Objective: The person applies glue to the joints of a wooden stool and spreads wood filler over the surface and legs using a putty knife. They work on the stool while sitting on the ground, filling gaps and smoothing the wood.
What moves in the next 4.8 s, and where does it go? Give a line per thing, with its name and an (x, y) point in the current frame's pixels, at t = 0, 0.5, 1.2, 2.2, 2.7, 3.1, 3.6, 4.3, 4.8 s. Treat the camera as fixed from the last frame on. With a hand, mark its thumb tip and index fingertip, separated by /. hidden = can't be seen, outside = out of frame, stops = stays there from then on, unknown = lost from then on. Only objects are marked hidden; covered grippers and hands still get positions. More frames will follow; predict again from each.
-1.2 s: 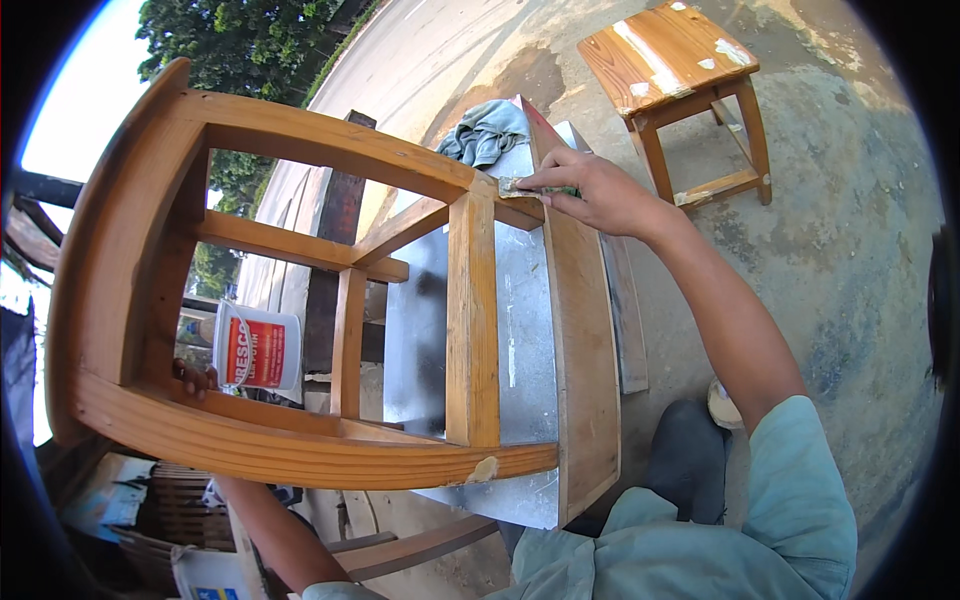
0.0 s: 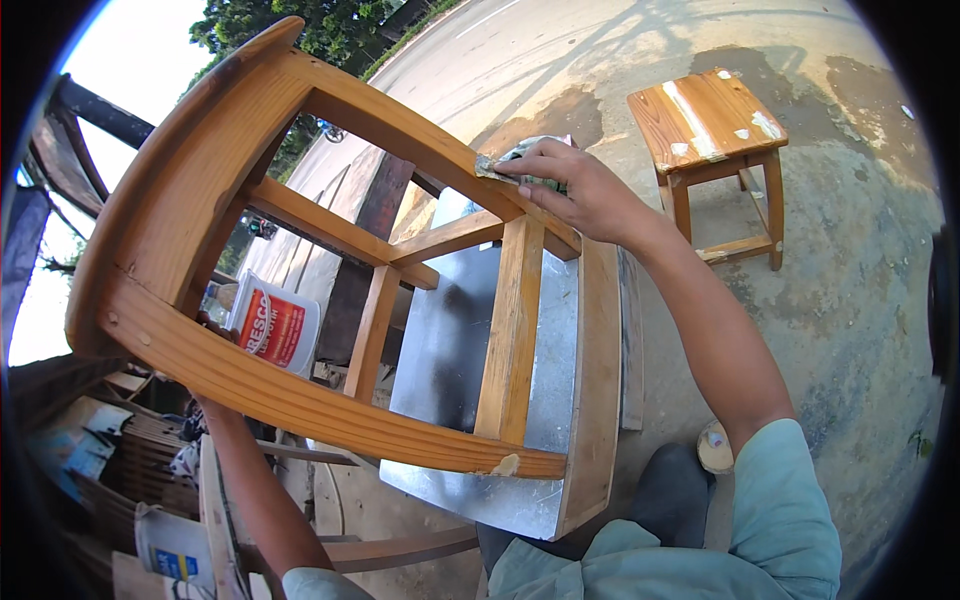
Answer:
wooden stool: (307, 267) (319, 262) (345, 280) (359, 291) (363, 292) (370, 297) (371, 295) (356, 284) (282, 352)
green-handled putty knife: (513, 172) (529, 186) (522, 167) (532, 195) (519, 206) (518, 166) (541, 161) (569, 215) (498, 140)
left hand: (175, 353)/(192, 320) (177, 337)/(192, 311) (171, 326)/(195, 295) (173, 332)/(198, 299) (175, 330)/(199, 301) (176, 328)/(203, 303) (178, 328)/(200, 305) (182, 316)/(204, 296) (162, 326)/(189, 300)
right hand: (528, 190)/(506, 171) (543, 202)/(517, 181) (545, 181)/(518, 163) (553, 213)/(520, 196) (551, 215)/(511, 204) (551, 177)/(512, 163) (570, 174)/(538, 157) (574, 230)/(551, 197) (529, 167)/(493, 144)

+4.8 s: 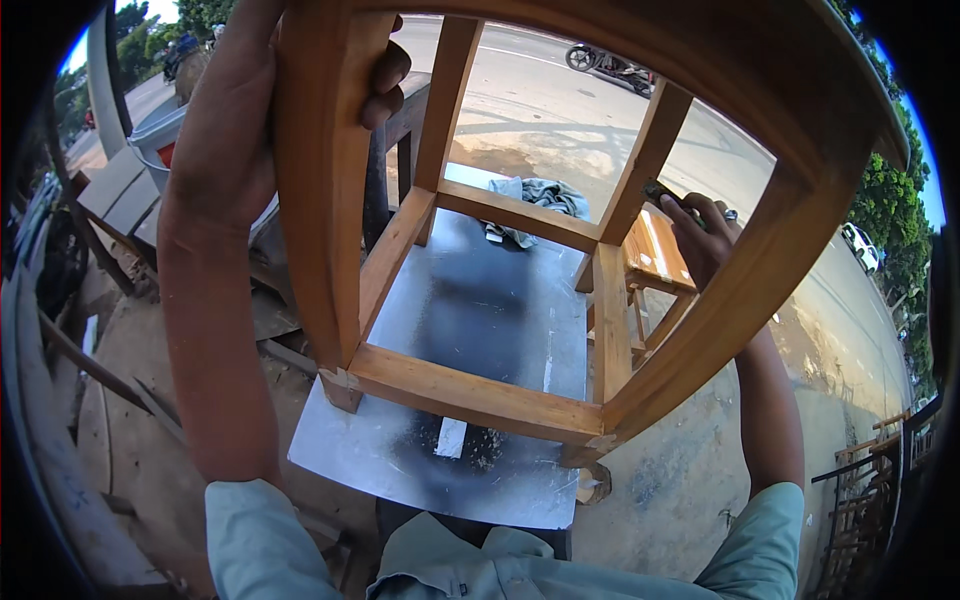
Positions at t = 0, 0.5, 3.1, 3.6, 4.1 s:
wooden stool: (533, 210) (438, 199) hidden hidden hidden
green-handled putty knife: (675, 202) (665, 176) (698, 206) (693, 192) (723, 237)
right hand: (676, 230)/(671, 202) (685, 202)/(662, 173) (711, 237)/(694, 206) (712, 226)/(688, 198) (735, 272)/(722, 237)

